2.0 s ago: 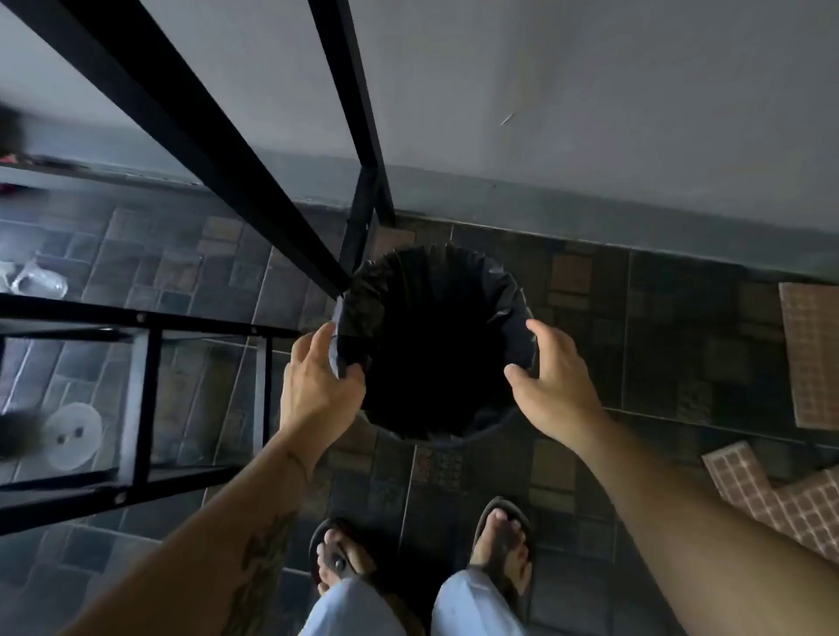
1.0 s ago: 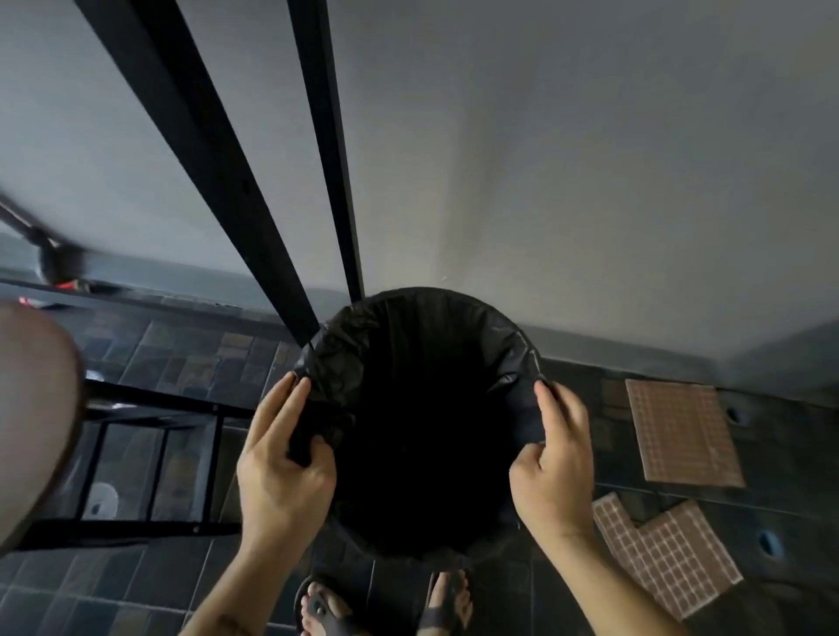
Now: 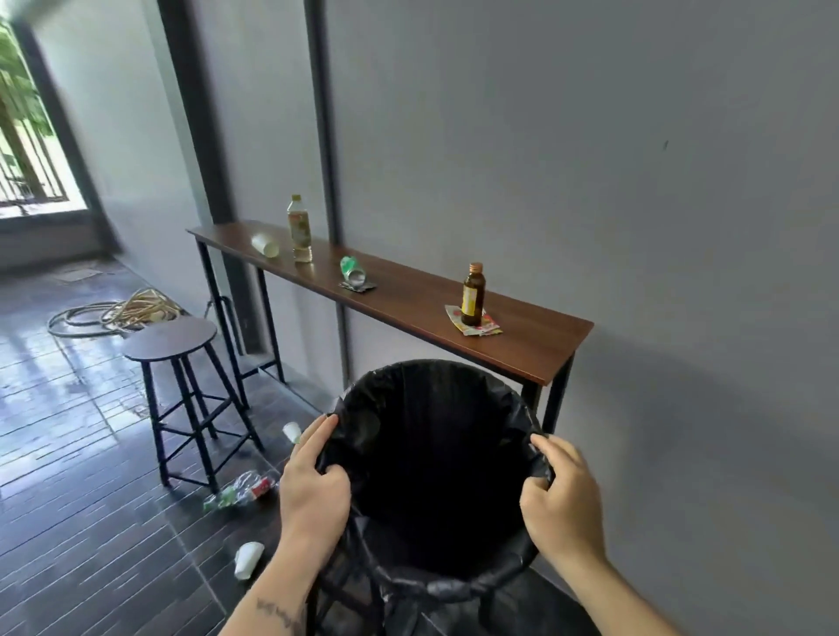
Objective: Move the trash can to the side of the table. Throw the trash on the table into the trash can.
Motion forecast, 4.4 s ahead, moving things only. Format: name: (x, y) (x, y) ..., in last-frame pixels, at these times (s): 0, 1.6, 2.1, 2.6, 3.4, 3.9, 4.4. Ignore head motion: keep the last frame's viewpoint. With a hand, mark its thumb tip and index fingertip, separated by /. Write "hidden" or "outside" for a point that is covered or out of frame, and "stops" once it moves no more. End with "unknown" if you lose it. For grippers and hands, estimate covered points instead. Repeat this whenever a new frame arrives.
trash can with black liner: (439, 477) hidden (338, 375) (336, 374) (325, 363) (332, 367) (339, 371)
small brown glass bottle: (473, 295) (473, 295) (475, 296) (387, 310) (340, 413) (346, 418) (346, 418)
colorful snack wrapper: (473, 321) (473, 321) (473, 321) (473, 321) (473, 321) (478, 324) (435, 335)
right hand: (539, 485)/(531, 436) (457, 307)/(488, 297) (455, 301)/(474, 302) (364, 321)/(375, 317) (335, 401)/(346, 401) (451, 320)/(458, 307) (429, 328)/(419, 321)

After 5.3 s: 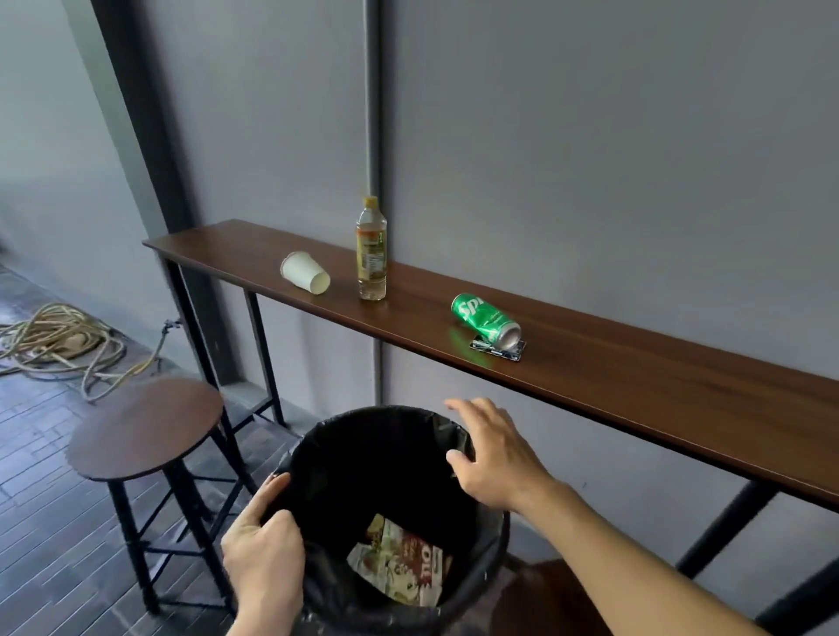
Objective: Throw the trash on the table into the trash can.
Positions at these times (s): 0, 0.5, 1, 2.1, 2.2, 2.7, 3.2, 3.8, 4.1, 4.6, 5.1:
trash can with black liner: (392, 518) (381, 476) (373, 441) (323, 428) (333, 427) (377, 451) (372, 443) (307, 388) (286, 372) (267, 375) (280, 378)
green Sprite can: (486, 321) (482, 317) (483, 302) (381, 520) stops
Dentyne gum pack: (498, 349) (498, 349) (498, 349) (513, 351) (515, 353) (515, 356) (389, 428) (333, 453) (333, 453) (333, 453) hidden
plastic bottle with yellow cap: (372, 250) (372, 250) (372, 250) (372, 250) (372, 250) (372, 250) (372, 250) (372, 250) (381, 252) (363, 253) (325, 423)
right hand: (450, 448)/(446, 400) (494, 336)/(510, 305) (486, 325)/(503, 295) (465, 357)/(478, 332) (475, 353)/(484, 329) (482, 353)/(491, 328) (367, 407)/(375, 383) (347, 282)/(379, 250) (351, 250)/(391, 236) (300, 256)/(323, 238) (289, 386)/(309, 361)

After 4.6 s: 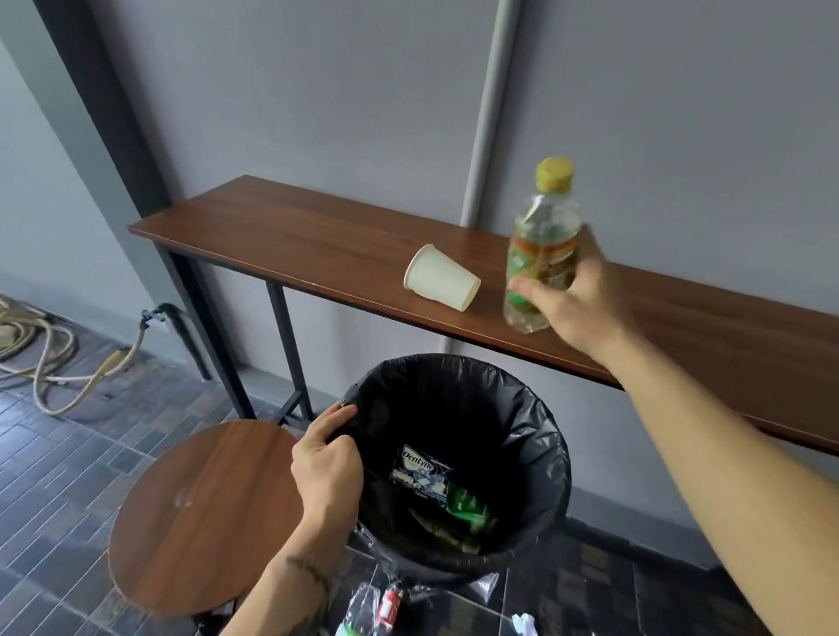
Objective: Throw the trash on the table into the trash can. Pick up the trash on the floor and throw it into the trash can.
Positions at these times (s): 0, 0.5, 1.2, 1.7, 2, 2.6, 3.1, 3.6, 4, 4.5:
trash can with black liner: (455, 466) (476, 469) (439, 463) (446, 488) (466, 519) outside outside outside outside outside
plastic bottle with yellow cap: (541, 249) (444, 460) (439, 499) stops
white paper cup: (442, 278) (442, 278) (435, 275) (450, 341) (464, 507) outside stops
left hand: (344, 456)/(359, 406) (366, 463)/(376, 409) (324, 472)/(331, 417) (335, 480)/(340, 422) (348, 532)/(350, 465) outside outside outside outside outside
right hand: (510, 280)/(539, 245) (476, 469)/(474, 416) (446, 300)/(453, 253) (457, 371)/(462, 322) (476, 530)/(467, 462) (640, 626)/(626, 555) outside outside outside outside

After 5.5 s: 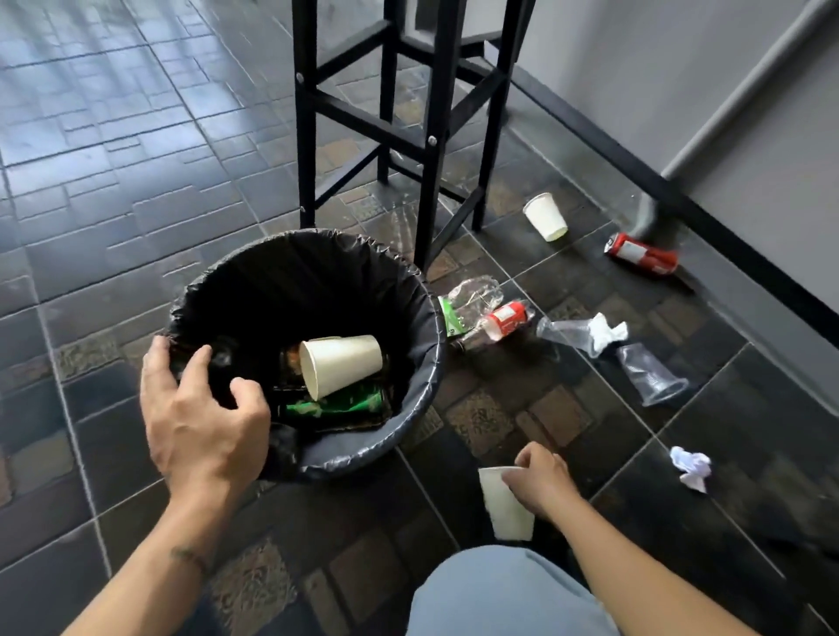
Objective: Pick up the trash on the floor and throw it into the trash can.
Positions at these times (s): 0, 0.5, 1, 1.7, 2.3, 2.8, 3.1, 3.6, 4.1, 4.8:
white paper cup: (507, 502) (481, 516) (453, 287) (354, 363) stops
crumpled pale purple paper: (691, 468) (691, 468) hidden hidden (687, 473) (666, 474) (701, 358) (644, 402) (668, 305) (364, 299)
clear plastic cup: (566, 334) (566, 334) (566, 334) (566, 334) (585, 332) (576, 338) (573, 334) (581, 370) (599, 245) (317, 334)
crumpled white tissue: (606, 333) (606, 333) (606, 333) (606, 333) (606, 333) (606, 333) (606, 333) (607, 338) (528, 328) (315, 301)
dented clear plastic cup: (652, 374) (652, 374) (652, 374) (652, 374) (652, 374) (652, 374) (652, 374) (650, 385) (666, 291) (381, 256)
left hand: (234, 382)/(200, 352) (271, 387)/(240, 340) (267, 356)/(261, 321) (540, 207)/(582, 191) (604, 340)/(606, 311) (583, 349)/(605, 290) (589, 340)/(592, 311) (592, 371)/(600, 354) (644, 270)/(644, 220) (367, 321)/(312, 273)
right hand: (504, 467)/(514, 465) (483, 529)/(480, 495) (455, 258)/(477, 265) (664, 392)/(660, 383) (703, 442)/(703, 417) (680, 464)/(689, 465) (709, 352)/(713, 358) (659, 395)/(660, 393) (663, 298)/(680, 296) (387, 287)/(384, 263)

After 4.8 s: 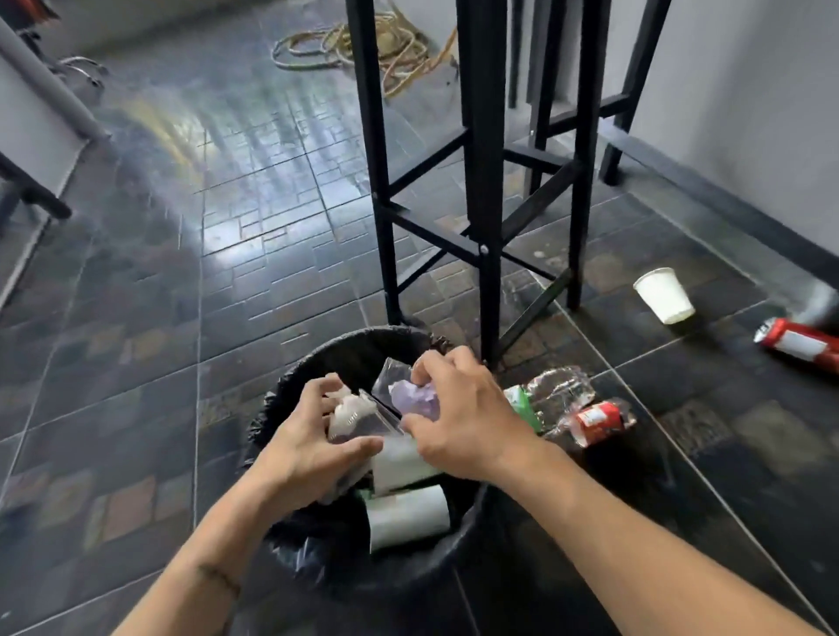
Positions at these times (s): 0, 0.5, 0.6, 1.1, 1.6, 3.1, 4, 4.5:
crumpled pale purple paper: (414, 400) (396, 400) (392, 400) (373, 401) (373, 401) hidden hidden hidden
clear plastic cup: (357, 439) (445, 419) stops
dented clear plastic cup: (396, 387) (430, 476) stops
crushed clear bottle with green label: (544, 397) (544, 397) (544, 397) (556, 395) (548, 435) (364, 402) (358, 433) (334, 462)
clear cola bottle with red label: (594, 422) (594, 422) (594, 422) (595, 422) (672, 459) (411, 394) (387, 404) (393, 415)
left hand: (384, 447)/(351, 384) (435, 350)/(469, 330) (515, 338)/(549, 328) (561, 401)/(543, 363) (559, 466)/(571, 386) (386, 437)/(332, 376) (368, 428)/(364, 377) (421, 336)/(439, 306)
right hand: (409, 413)/(411, 385) (578, 387)/(558, 371) (628, 403)/(614, 384) (589, 457)/(582, 403) (641, 492)/(645, 458) (414, 471)/(379, 394) (385, 476)/(368, 395) (542, 404)/(529, 362)

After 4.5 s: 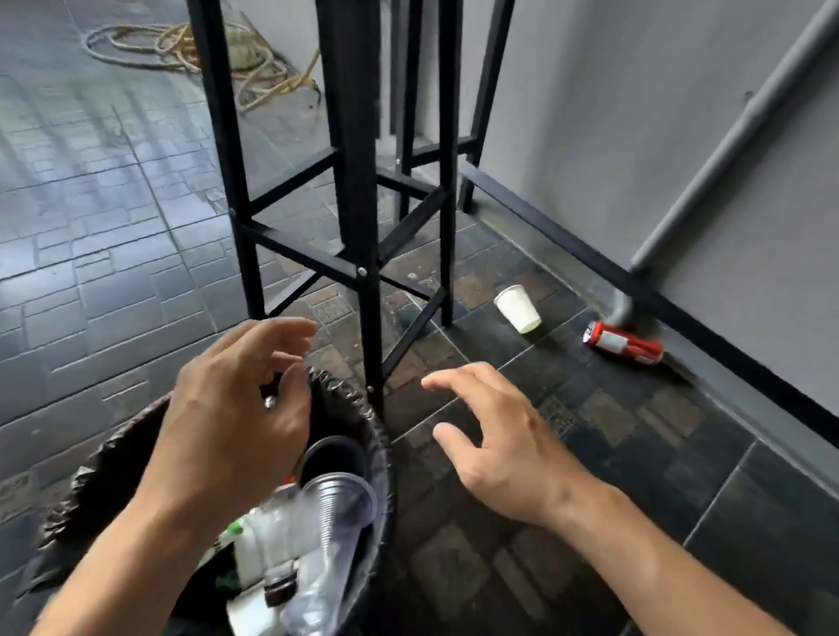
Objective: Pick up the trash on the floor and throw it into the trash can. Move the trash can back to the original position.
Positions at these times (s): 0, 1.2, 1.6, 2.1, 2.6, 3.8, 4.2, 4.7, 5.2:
trash can with black liner: (216, 509) (216, 509) (216, 509) (216, 509) (216, 509) (216, 509) (216, 509) (240, 502) outside
white paper cup: (518, 309) (518, 309) (522, 310) (533, 327) (557, 409) (144, 448) (140, 470) stops
red Coca-Cola can: (623, 344) (623, 344) (614, 343) (603, 382) (662, 475) (191, 555) stops
left hand: (303, 368)/(322, 332) (521, 320)/(528, 302) (509, 306)/(519, 278) (519, 329)/(538, 311) (565, 445)/(583, 419) (23, 559)/(127, 454) (18, 564)/(102, 500) (115, 497)/(108, 436) outside/(9, 446)
right hand: (438, 424)/(421, 382) (659, 400)/(657, 358) (630, 368)/(637, 327) (608, 399)/(630, 369) (668, 519)/(708, 470) (154, 620)/(236, 498) (274, 552)/(312, 481) (351, 531)/(403, 498) outside

